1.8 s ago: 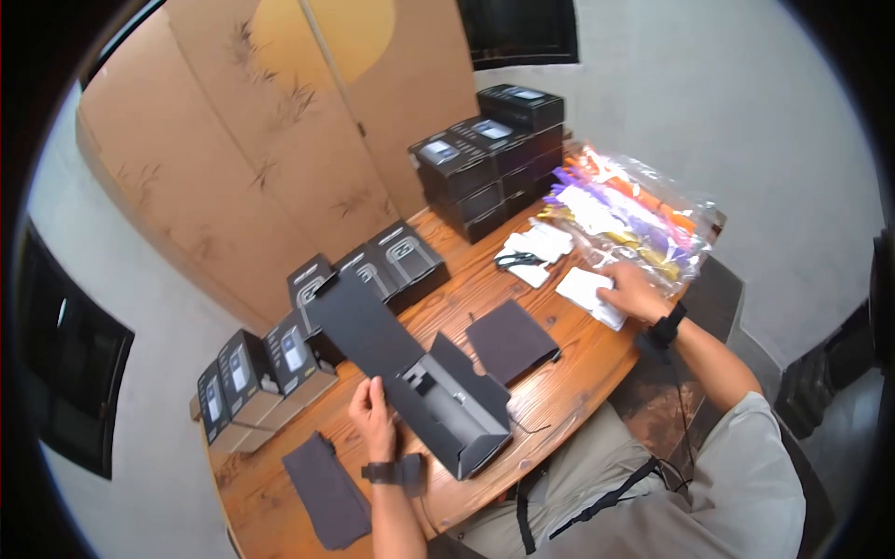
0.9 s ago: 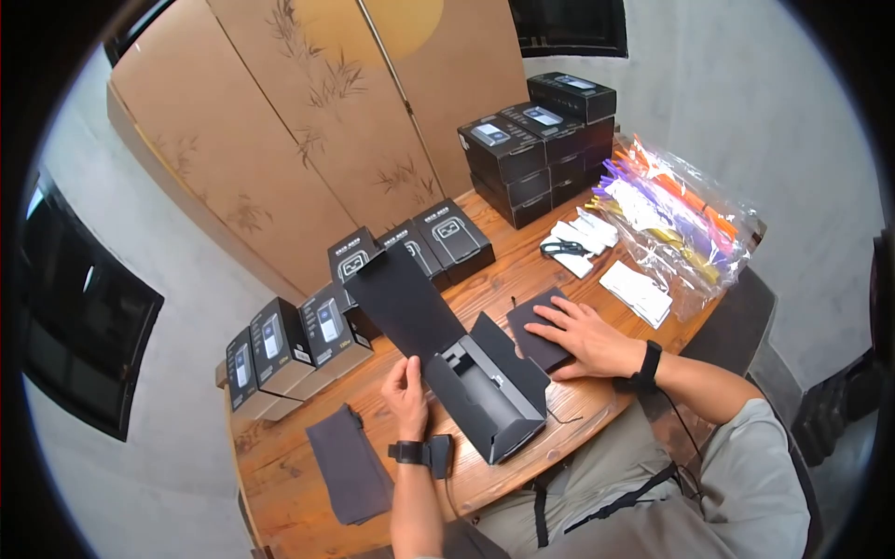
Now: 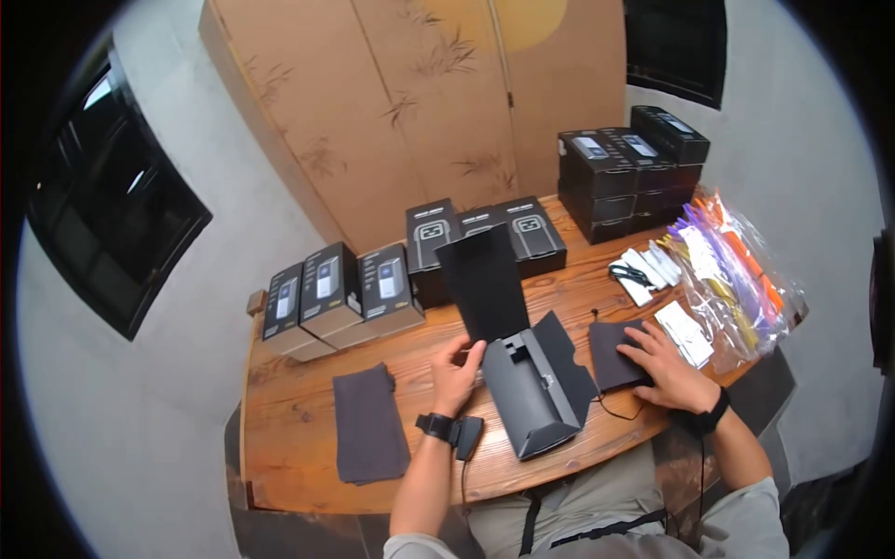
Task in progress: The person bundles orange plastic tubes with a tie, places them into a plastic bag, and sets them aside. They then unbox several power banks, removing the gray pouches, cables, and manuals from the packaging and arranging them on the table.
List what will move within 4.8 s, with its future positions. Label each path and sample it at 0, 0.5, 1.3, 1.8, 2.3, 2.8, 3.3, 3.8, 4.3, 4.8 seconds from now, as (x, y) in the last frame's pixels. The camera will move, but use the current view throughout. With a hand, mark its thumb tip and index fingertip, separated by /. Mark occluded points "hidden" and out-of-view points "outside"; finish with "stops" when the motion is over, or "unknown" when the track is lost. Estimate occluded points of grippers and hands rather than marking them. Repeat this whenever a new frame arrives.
black inner box with robot face print: (530, 391) (530, 389) (533, 391) (540, 378) (543, 373) (541, 373) (541, 373) (535, 374) (534, 378) (543, 374)
left hand: (482, 344)/(480, 336) (482, 346)/(481, 337) (485, 352)/(487, 342) (497, 361)/(502, 338) (495, 364)/(500, 334) (490, 371)/(503, 331) (495, 368)/(504, 332) (499, 358)/(491, 326) (496, 361)/(485, 324) (485, 349)/(484, 328)
right hand: (643, 388)/(626, 347) (557, 441)/(564, 376) (550, 446)/(549, 394) (554, 433)/(567, 376) (564, 425)/(583, 364) (562, 428)/(561, 397) (561, 433)/(553, 418) (558, 434)/(550, 398) (564, 423)/(574, 364) (580, 397)/(575, 367)

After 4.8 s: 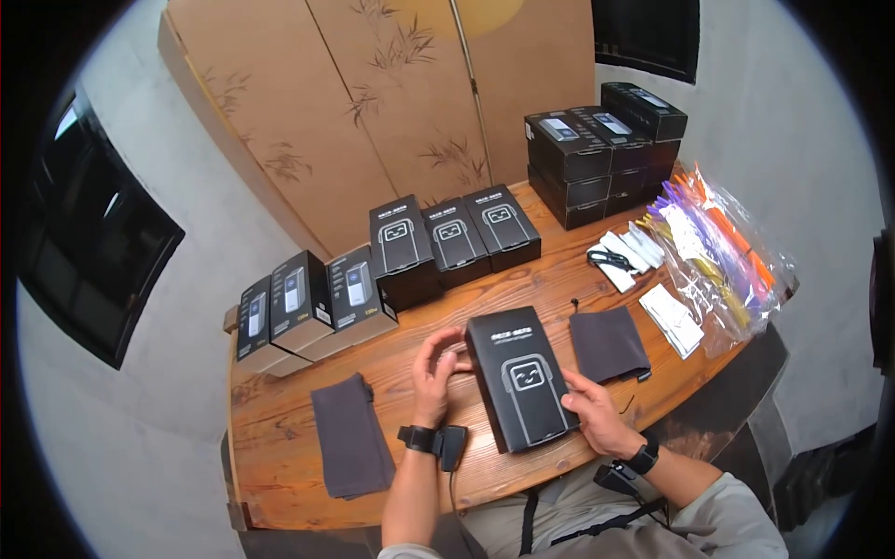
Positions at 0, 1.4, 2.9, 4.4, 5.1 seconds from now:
black inner box with robot face print: (520, 379) (446, 217) stops
gray drawstring pouch: (608, 344) (608, 344) (557, 328) (493, 327) (470, 348)
left hand: (458, 354)/(455, 331) (464, 354)/(467, 346) (468, 353)/(469, 345) (435, 339)/(427, 329) (415, 337)/(423, 337)
right hand: (563, 397)/(556, 364) (470, 211)/(468, 214) (574, 301)/(555, 303) (547, 284)/(542, 278) (529, 317)/(523, 310)

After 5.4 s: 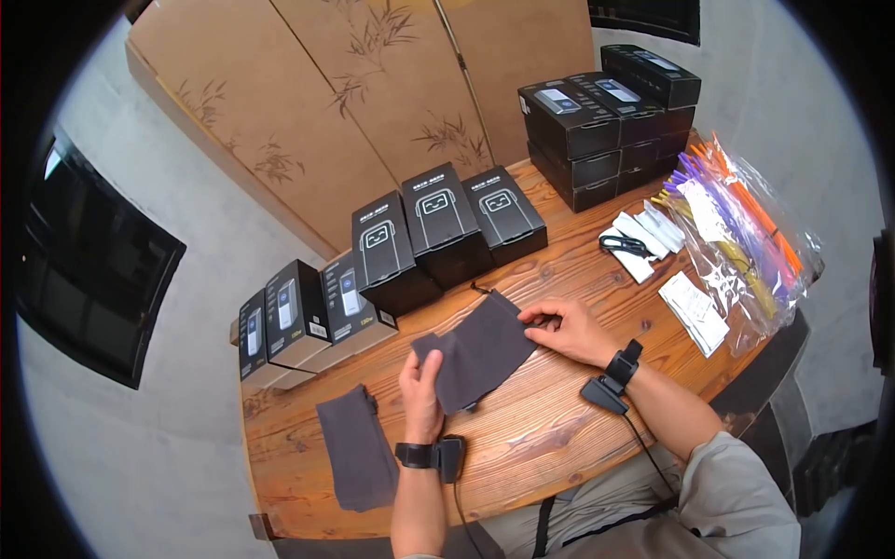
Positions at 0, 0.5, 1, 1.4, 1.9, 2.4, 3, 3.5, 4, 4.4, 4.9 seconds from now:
gray drawstring pouch: (475, 352) (482, 345) (511, 326) (526, 329) (502, 354) (512, 332) (463, 348) (465, 348) (470, 350) (505, 357) (509, 357)
coiled black cable: hidden hidden hidden hidden hidden (523, 377) (522, 374) (531, 347) (599, 266) (607, 268) (607, 268)
left hand: (430, 351)/(438, 344) (439, 355)/(448, 344) (464, 376)/(453, 347) (491, 388)/(486, 360) (460, 367)/(457, 356) (485, 389)/(480, 349) (433, 355)/(426, 339) (427, 353)/(421, 338) (434, 354)/(428, 340) (477, 374)/(473, 346) (482, 373)/(474, 344)
right hand: (532, 332)/(525, 318) (520, 390)/(499, 341) (534, 319)/(514, 311) (551, 297)/(515, 302) (514, 351)/(501, 345) (529, 320)/(509, 318) (522, 387)/(505, 357) (546, 355)/(529, 335) (604, 278)/(604, 261) (554, 304)/(552, 293) (537, 341)/(529, 310)

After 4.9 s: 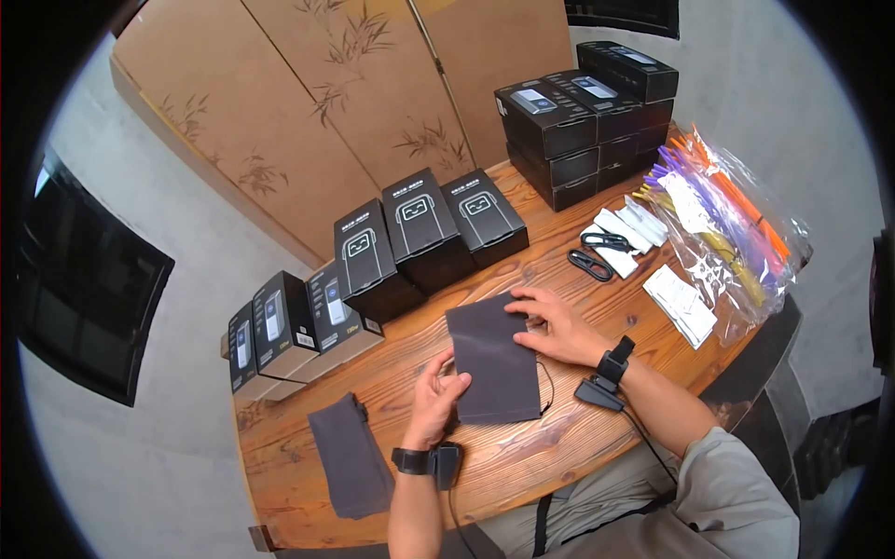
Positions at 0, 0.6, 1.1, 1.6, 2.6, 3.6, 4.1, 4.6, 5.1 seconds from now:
gray drawstring pouch: (494, 359) (499, 372) (505, 363) (514, 349) (336, 458) (324, 453) (344, 449) (346, 441) (344, 441)
left hand: (468, 376)/(459, 347) (471, 390)/(464, 352) (474, 385)/(467, 351) (485, 390)/(481, 356) (309, 468)/(316, 459) (289, 453)/(302, 448) (346, 462)/(307, 458) (396, 477)/(320, 453) (388, 464)/(318, 434)
right hand: (521, 341)/(512, 310) (523, 341)/(516, 317) (520, 305)/(519, 306) (526, 291)/(523, 288) (518, 318)/(511, 320) (518, 317)/(511, 319) stops

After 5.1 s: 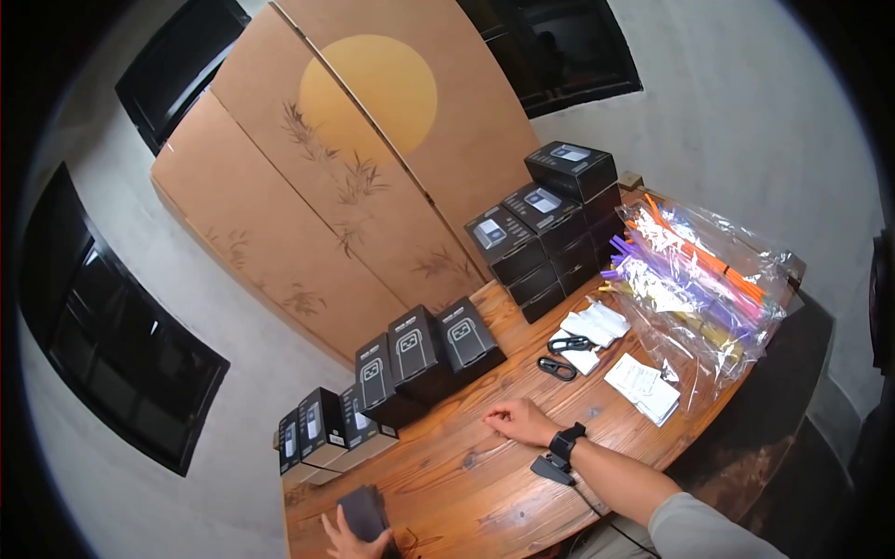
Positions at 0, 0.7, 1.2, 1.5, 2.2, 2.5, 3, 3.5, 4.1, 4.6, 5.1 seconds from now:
black sleeved power bank box: (571, 168) (571, 168) (571, 168) (571, 168) (571, 168) (569, 165) (582, 172) (512, 408) (473, 434) stops
left hand: (391, 529)/(340, 504) (428, 439)/(434, 431) (434, 441)/(436, 432) (435, 440)/(438, 432) (436, 439)/(440, 431) (437, 439)/(440, 432) (437, 438)/(442, 430) (428, 440)/(434, 430) (414, 440)/(418, 430) (416, 440)/(416, 446) (413, 440)/(419, 460)
right hand: (488, 420)/(486, 417) (488, 418)/(486, 416) (485, 422)/(483, 421) (505, 352)/(501, 350) (579, 190)/(617, 147) (570, 191)/(606, 145) (593, 182)/(601, 151) (541, 447)/(528, 386) (505, 470)/(488, 421) (502, 468)/(487, 392) (504, 467)/(489, 392)

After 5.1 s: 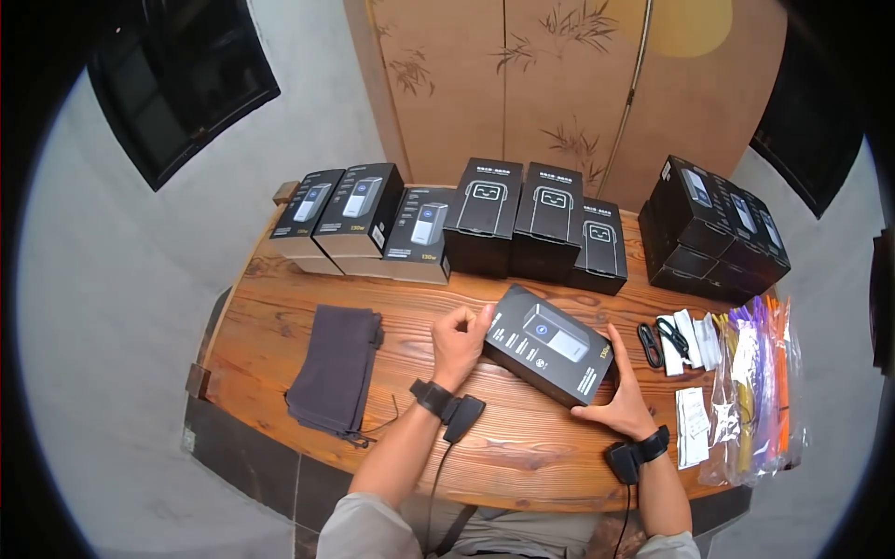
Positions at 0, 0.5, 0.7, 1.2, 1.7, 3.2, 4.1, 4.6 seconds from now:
black sleeved power bank box: (548, 344) (550, 345) (548, 344) (543, 343) (544, 343) (572, 342) stops
left hand: (489, 309)/(474, 334) (484, 307)/(477, 329) (480, 303)/(486, 312) (498, 311)/(497, 296) (497, 315)/(494, 301) (519, 387)/(517, 301) stops
right hand: (572, 413)/(611, 325) (580, 414)/(615, 323) (599, 388)/(614, 327) (595, 380)/(597, 345) (604, 368)/(605, 343) (626, 353)/(630, 342) (625, 354)/(628, 344) (633, 351)/(628, 356)

